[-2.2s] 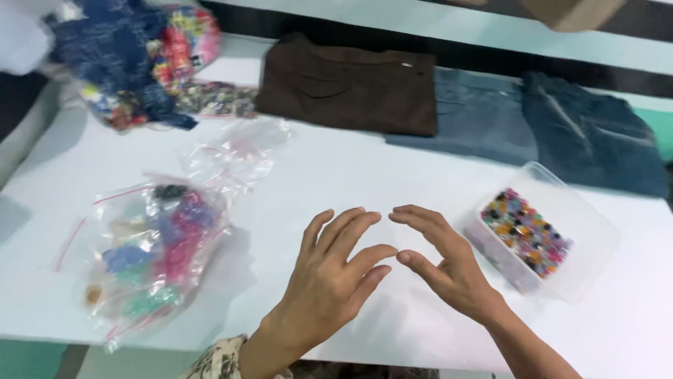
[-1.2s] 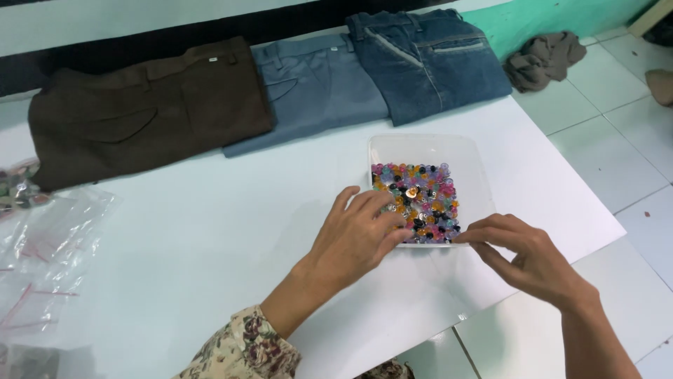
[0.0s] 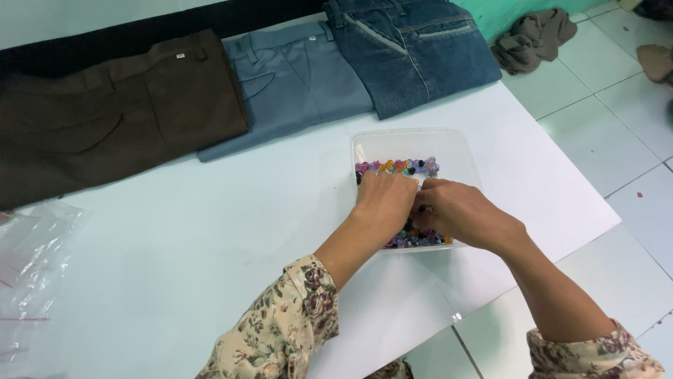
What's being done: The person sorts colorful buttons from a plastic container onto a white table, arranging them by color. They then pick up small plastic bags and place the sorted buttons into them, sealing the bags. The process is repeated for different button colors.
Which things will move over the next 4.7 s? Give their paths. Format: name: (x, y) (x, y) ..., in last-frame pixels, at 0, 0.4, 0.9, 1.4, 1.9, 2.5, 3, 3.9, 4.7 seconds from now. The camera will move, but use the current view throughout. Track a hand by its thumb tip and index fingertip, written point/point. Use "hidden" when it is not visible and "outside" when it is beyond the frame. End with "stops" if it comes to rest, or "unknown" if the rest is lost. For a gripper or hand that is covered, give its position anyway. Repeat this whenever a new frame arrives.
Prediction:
orange button: hidden hidden (239, 240) (232, 256) stops
orange button: hidden hidden (273, 240) (252, 255) stops
left hand: (396, 198)/(397, 207) (387, 197)/(392, 202) (234, 248)/(234, 242) (231, 268)/(230, 255) (364, 187)/(368, 184) (365, 192)/(366, 187) (362, 178)/(368, 180) (242, 292)/(236, 282) (380, 205)/(381, 204)
right hand: (420, 223)/(413, 211) (416, 215)/(409, 199) (277, 249)/(274, 236) (262, 257)/(260, 246) (395, 183)/(392, 175) (401, 187)/(402, 189) (399, 168)/(395, 157) (263, 277)/(260, 268) (410, 223)/(405, 216)

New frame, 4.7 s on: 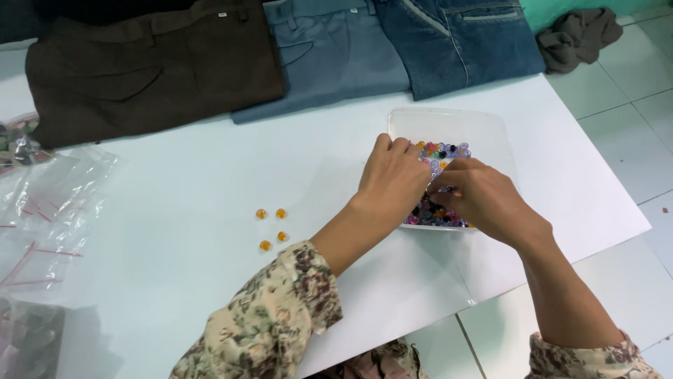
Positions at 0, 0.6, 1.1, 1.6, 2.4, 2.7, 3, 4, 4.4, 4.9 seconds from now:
left hand: (411, 180)/(411, 179) (410, 175)/(411, 174) (397, 160)/(393, 158) (250, 197)/(251, 190) (270, 190)/(271, 176) (377, 174)/(379, 168) (428, 149)/(428, 154) (415, 142)/(418, 150) (414, 140)/(416, 150) (358, 165)/(346, 169)
right hand: (440, 200)/(435, 193) (423, 200)/(433, 200) (425, 186)/(425, 173) (282, 197)/(278, 190) (293, 201)/(286, 188) (410, 166)/(402, 155) (454, 164)/(449, 161) (449, 166)/(440, 163) (446, 165)/(439, 158) (415, 174)/(410, 163)

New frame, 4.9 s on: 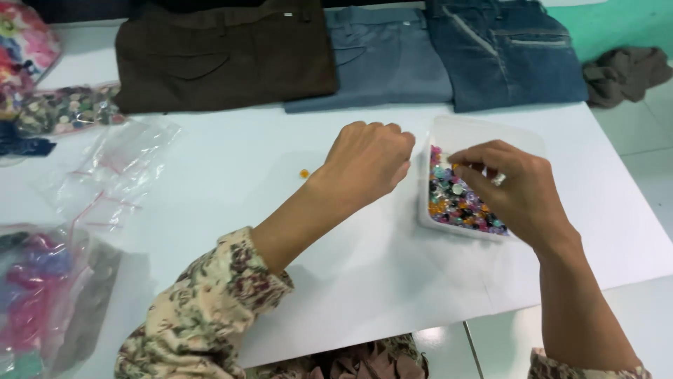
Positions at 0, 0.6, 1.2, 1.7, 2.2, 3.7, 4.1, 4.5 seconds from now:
orange button: (455, 165) (382, 209) (323, 245) stops
left hand: (401, 160)/(389, 161) (295, 244)/(292, 242) (293, 229)/(292, 219) (295, 224)/(295, 214) (313, 213)/(311, 200) (456, 157)/(461, 162) (470, 156)/(470, 165) (476, 149)/(478, 156)
right hand: (457, 172)/(452, 162) (325, 249)/(319, 239) (320, 223)/(316, 211) (319, 219)/(320, 212) (360, 211)/(353, 198) (480, 191)/(481, 190) (487, 195)/(488, 195) (491, 180)/(488, 174)

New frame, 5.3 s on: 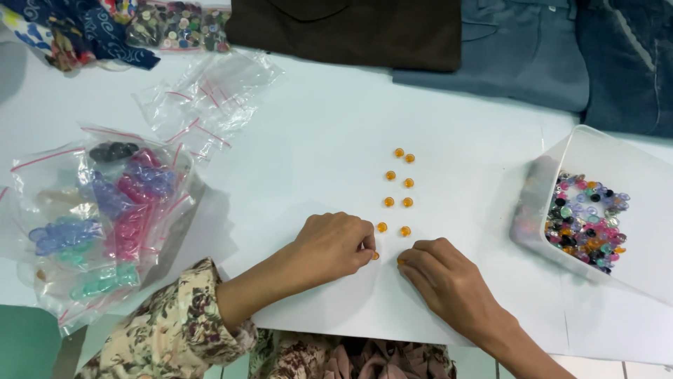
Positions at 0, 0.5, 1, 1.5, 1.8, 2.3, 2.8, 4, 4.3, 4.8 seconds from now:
small clear zip bag: hidden hidden hidden hidden hidden (207, 118) (362, 143) (392, 147) (393, 149) (389, 155)
left hand: (366, 250)/(364, 257) (368, 241)/(363, 248) (275, 173)/(267, 152) (277, 175)/(252, 152) (281, 176)/(254, 148) (293, 173)/(274, 152) (359, 153)/(346, 122) (399, 173)/(389, 109) (395, 171)/(397, 123) (396, 173)/(395, 133)
right hand: (405, 267)/(402, 257) (408, 267)/(405, 245) (302, 143)/(299, 130) (174, 105)/(162, 68) (184, 114)/(179, 93) (198, 100)/(196, 90) (381, 161)/(350, 128) (395, 167)/(395, 165) (394, 166)/(395, 165) (400, 170)/(392, 163)

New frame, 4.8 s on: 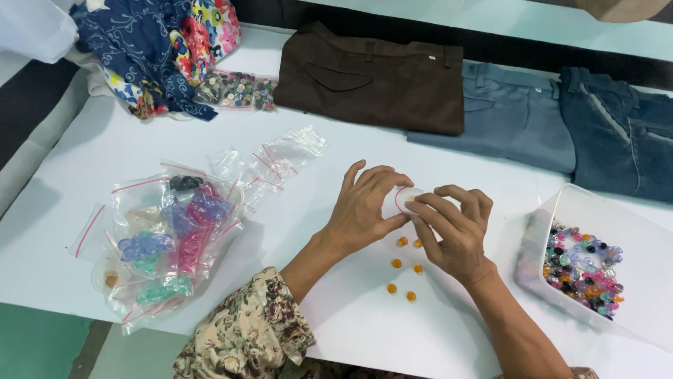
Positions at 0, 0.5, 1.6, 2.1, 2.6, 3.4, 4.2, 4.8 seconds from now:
orange button: (402, 241) (402, 241) (402, 241) (402, 241) (402, 241) (402, 241) (412, 221) (420, 204)
small clear zip bag: (405, 202) (396, 189) (402, 200) (404, 199) (387, 183) (406, 206) (379, 176) (404, 203)
left hand: (410, 218)/(410, 185) (406, 206)/(398, 171) (413, 221)/(407, 181) (414, 218)/(407, 179) (401, 201)/(393, 164) (415, 225)/(412, 185) (392, 189)/(385, 152) (409, 220)/(409, 179)
right hand: (414, 215)/(408, 209) (422, 198)/(424, 187) (424, 203)/(423, 185) (436, 193)/(440, 176) (407, 230)/(402, 220) (430, 203)/(429, 187) (405, 257)/(401, 247) (417, 212)/(418, 198)

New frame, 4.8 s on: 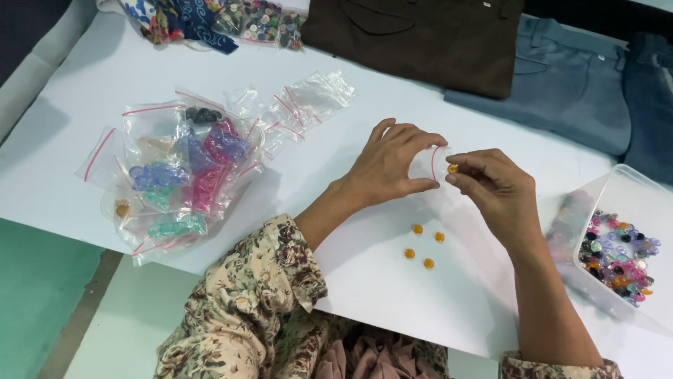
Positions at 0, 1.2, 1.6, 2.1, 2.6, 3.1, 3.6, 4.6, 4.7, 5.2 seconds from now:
orange button: (417, 228) (437, 216) (477, 170) hidden hidden hidden hidden hidden hidden hidden
orange button: (440, 237) (442, 229) (469, 188) hidden hidden hidden hidden hidden hidden hidden
small clear zip bag: (434, 166) (421, 144) (444, 178) (438, 175) (405, 121) (431, 162) (447, 189) (469, 143) (473, 142) (480, 164)
left hand: (437, 185)/(444, 140) (434, 162)/(432, 121) (444, 200)/(454, 160) (445, 197)/(453, 155) (420, 129)/(419, 95) (440, 179)/(452, 143) (453, 208)/(470, 172) (452, 163)/(456, 155) (457, 178)/(455, 168) (451, 194)/(455, 175)
right hand: (449, 177)/(452, 161) (437, 223)/(429, 218) (472, 180)/(478, 165) (463, 181)/(464, 165) (406, 274)/(394, 260) (462, 202)/(461, 191) (479, 184)/(485, 172) (452, 171)/(454, 171) stops

